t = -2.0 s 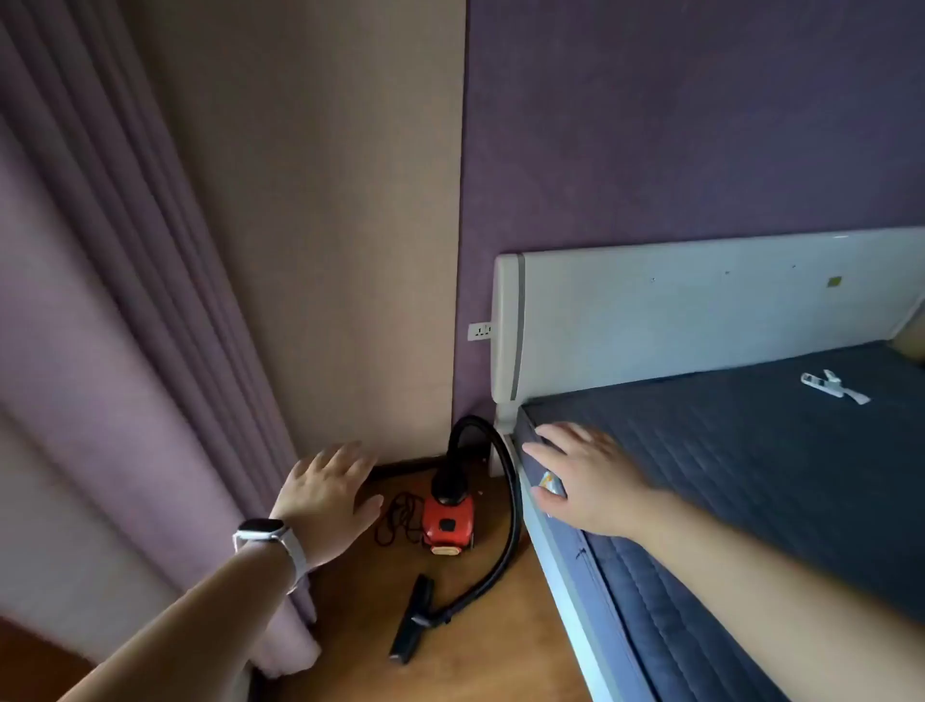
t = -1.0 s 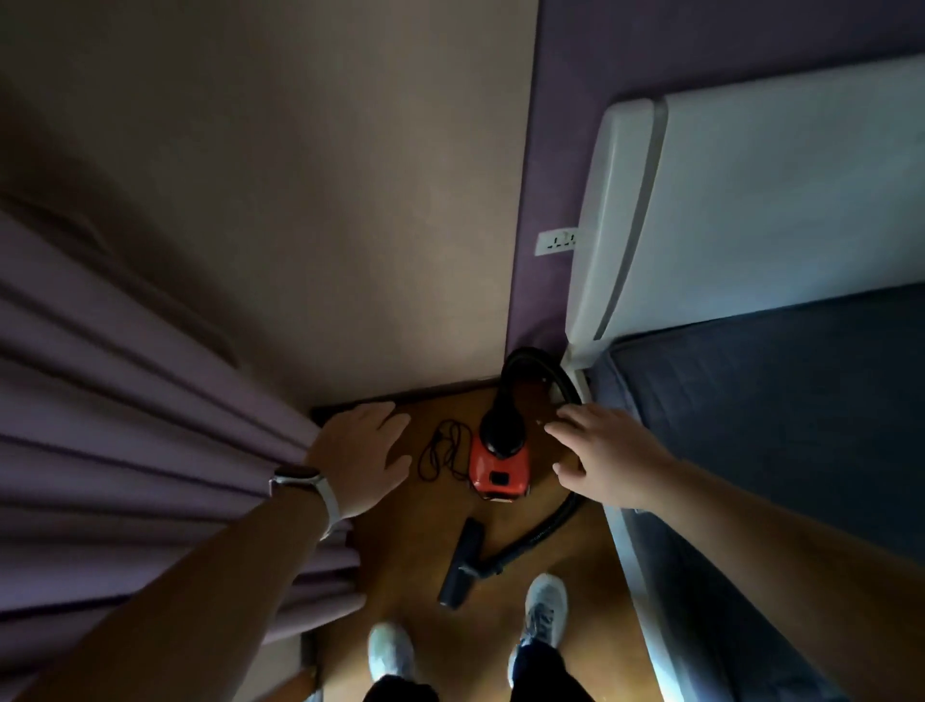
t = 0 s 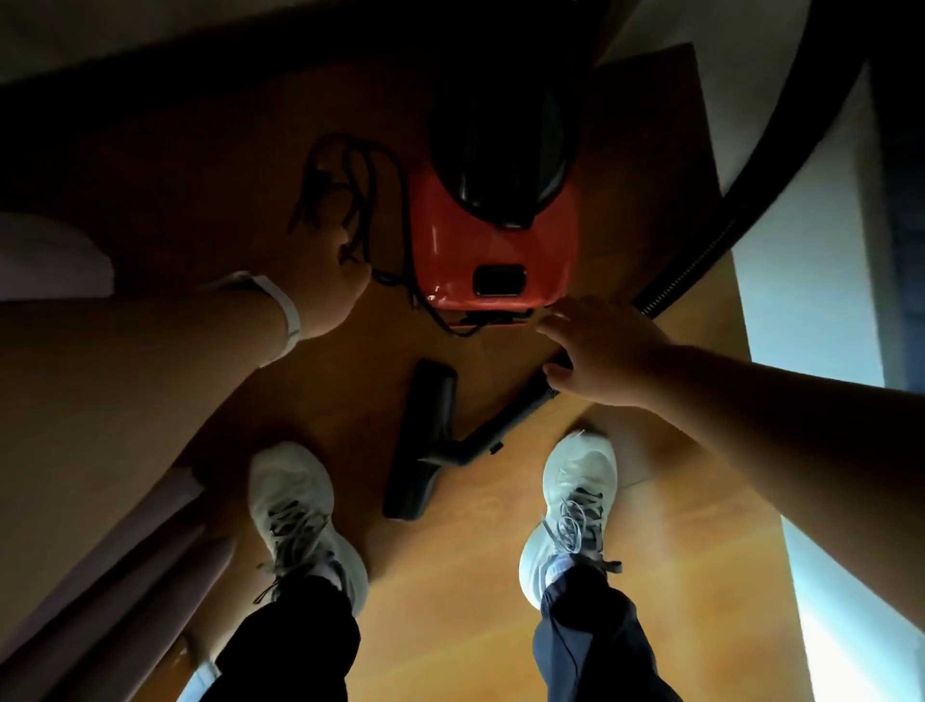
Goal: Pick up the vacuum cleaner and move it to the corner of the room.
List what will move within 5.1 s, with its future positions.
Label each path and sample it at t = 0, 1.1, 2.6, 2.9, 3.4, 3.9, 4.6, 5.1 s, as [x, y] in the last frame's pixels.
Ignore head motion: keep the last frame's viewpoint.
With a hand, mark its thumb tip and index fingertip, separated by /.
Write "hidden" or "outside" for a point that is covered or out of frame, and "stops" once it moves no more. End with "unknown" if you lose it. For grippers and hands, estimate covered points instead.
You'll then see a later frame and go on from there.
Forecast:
red and black vacuum cleaner with hose: [494, 210] [494, 210] [534, 189] [530, 187] [575, 162] [553, 189] [572, 474] hidden
black power cord with plug: [347, 195] [341, 205] [441, 55] [447, 44] [449, 34] [445, 47] outside hidden
left hand: [373, 259]/[357, 239] [372, 250]/[352, 220] [531, 119]/[486, 90] [531, 123]/[486, 93] [535, 128]/[481, 98] [529, 146]/[503, 95] [693, 133]/[537, 144] unknown
right hand: [543, 371]/[537, 324] [548, 404]/[536, 377] [760, 353]/[752, 329] [849, 277]/[878, 240] [879, 158]/outside [781, 221]/[820, 215] unknown

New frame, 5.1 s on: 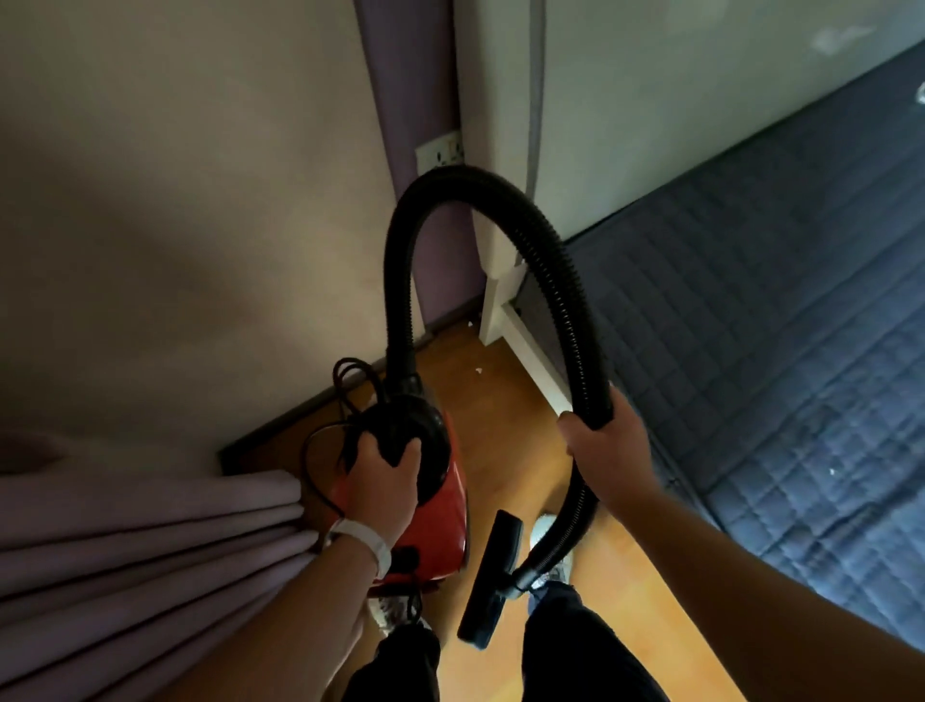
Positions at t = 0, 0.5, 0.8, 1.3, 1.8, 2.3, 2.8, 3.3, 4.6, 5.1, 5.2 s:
red and black vacuum cleaner with hose: [422, 492] [488, 440] [580, 399] [710, 359] outside outside hidden hidden hidden hidden hidden
black power cord with plug: [347, 417] [418, 290] [541, 196] [827, 43] outside hidden hidden hidden hidden hidden hidden
left hand: [421, 434]/[402, 438] [525, 337]/[486, 306] [646, 262]/[615, 240] outside outside unknown
right hand: [564, 423]/[570, 413] [701, 324]/[703, 321] [851, 323]/[908, 252] outside unknown

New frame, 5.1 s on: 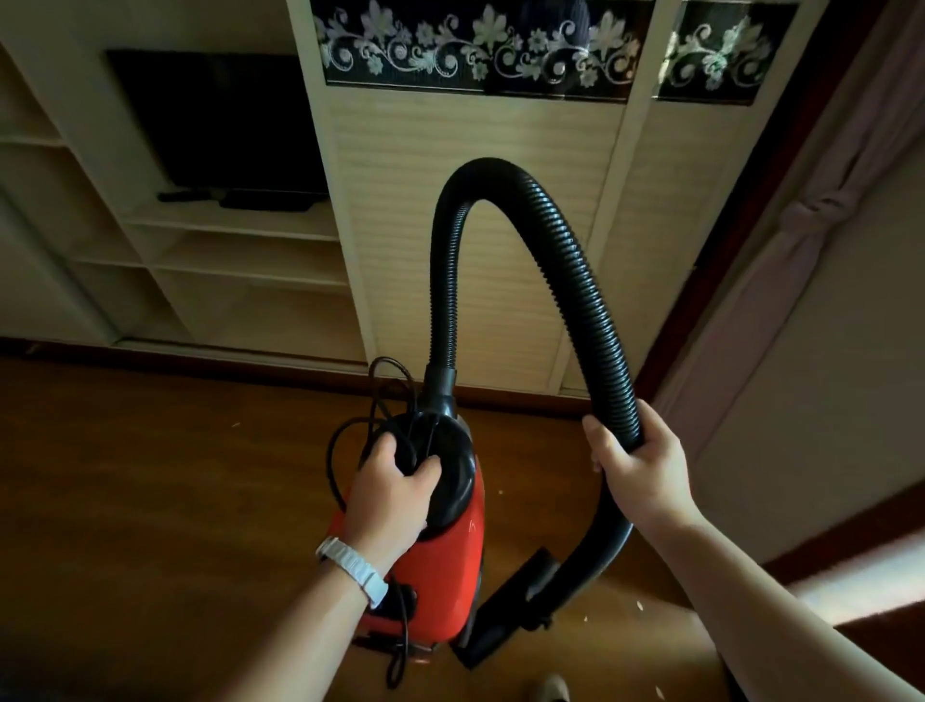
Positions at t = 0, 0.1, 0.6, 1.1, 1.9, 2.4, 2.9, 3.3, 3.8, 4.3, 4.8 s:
red and black vacuum cleaner with hose: [429, 538] [422, 497] [397, 353] [287, 325] [60, 305] outside outside outside outside outside outside
black power cord with plug: [379, 417] [373, 390] [334, 292] [214, 280] outside outside outside outside outside outside outside
left hand: [432, 454]/[421, 458] [422, 423]/[413, 425] [375, 310]/[370, 314] [258, 289]/[254, 289] [30, 281]/[25, 283] outside outside outside outside outside outside
right hand: [586, 421]/[604, 437] [556, 387]/[573, 398] [462, 265]/[468, 269] [334, 236]/[343, 240] [96, 209]/[109, 217] outside outside outside outside outside outside

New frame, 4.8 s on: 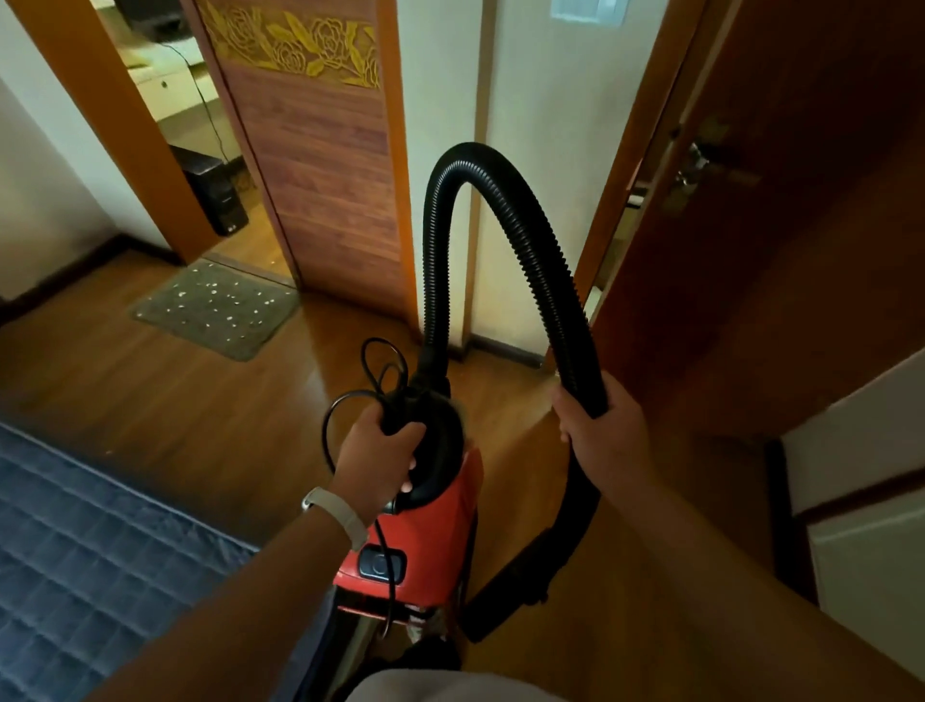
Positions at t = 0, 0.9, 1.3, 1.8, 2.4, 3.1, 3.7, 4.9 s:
red and black vacuum cleaner with hose: [419, 507] [346, 327] [309, 308] [238, 309] [119, 301] [11, 297] outside outside
black power cord with plug: [373, 391] [282, 196] [232, 172] [127, 184] outside outside outside outside
left hand: [416, 424]/[408, 427] [322, 212]/[313, 211] [273, 185]/[267, 185] [173, 192]/[168, 195] [20, 181]/[16, 184] outside outside outside
right hand: [549, 390]/[561, 402] [402, 163]/[409, 164] [340, 129]/[349, 135] [225, 121]/[240, 131] [80, 105]/[90, 107] outside outside outside

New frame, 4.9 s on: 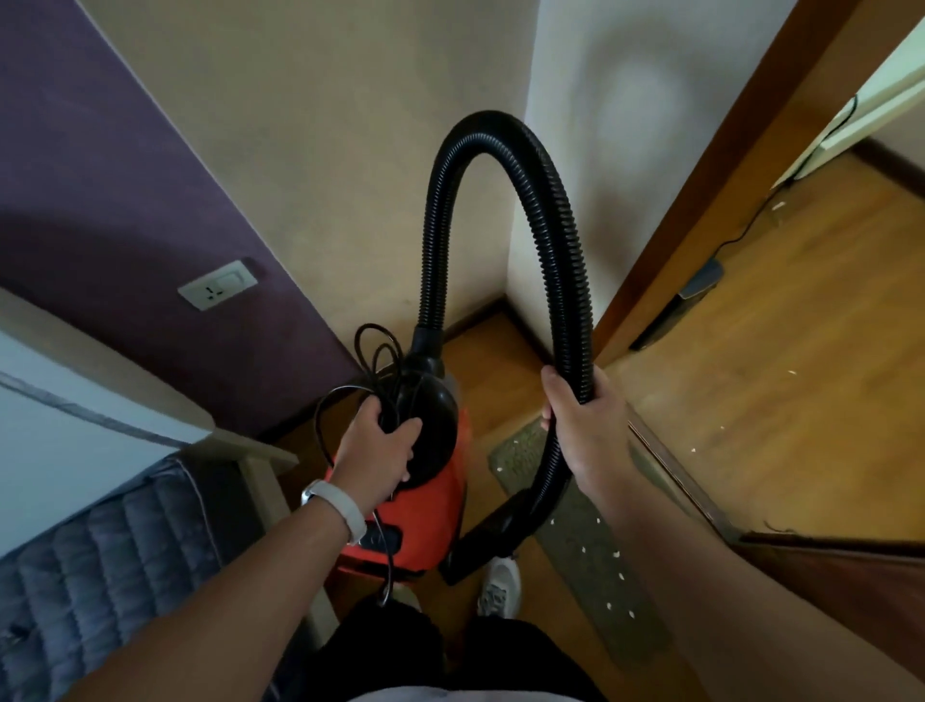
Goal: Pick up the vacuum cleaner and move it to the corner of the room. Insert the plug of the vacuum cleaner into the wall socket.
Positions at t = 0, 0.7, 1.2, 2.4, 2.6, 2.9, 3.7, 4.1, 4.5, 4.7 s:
red and black vacuum cleaner with hose: [415, 485] [422, 408] [424, 406] [436, 406] [429, 404] stops
black power cord with plug: [367, 382] [411, 344] [417, 354] [432, 358] [424, 366] [412, 368] [388, 378] stops
left hand: [416, 414]/[409, 415] [429, 370]/[426, 368] [433, 375]/[429, 372] [442, 375]/[439, 377] [423, 374]/[418, 385] [414, 374]/[409, 385] [388, 393]/[391, 398] [394, 405]/[392, 407] [364, 370]/[367, 375] [376, 370]/[382, 368]
right hand: [543, 371]/[548, 369] [509, 341]/[510, 346] [511, 349]/[515, 353] [527, 380]/[533, 381] [521, 376]/[530, 376] [509, 369]/[529, 357] [390, 384]/[397, 385] [396, 380]/[392, 380] stops

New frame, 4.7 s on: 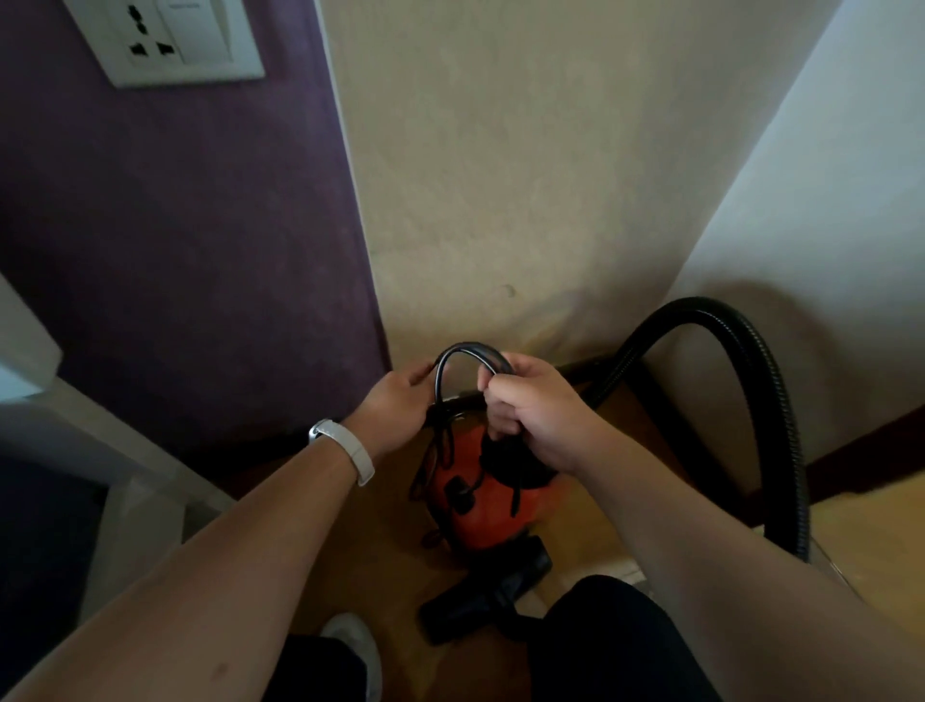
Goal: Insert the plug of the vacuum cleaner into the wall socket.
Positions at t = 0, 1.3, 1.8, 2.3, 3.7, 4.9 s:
black power cord with plug: [462, 398] [453, 388] [463, 448] [346, 357] [159, 207] [182, 142]
left hand: [443, 365]/[455, 364] [373, 392]/[340, 435] [445, 426]/[416, 450] [366, 392]/[362, 423] [124, 113]/[158, 157] [164, 70]/[190, 99]
right hand: [495, 396]/[484, 391] [532, 374]/[550, 406] [405, 359]/[405, 407] [348, 377]/[350, 400] [300, 260]/[349, 293] [321, 219]/[350, 255]

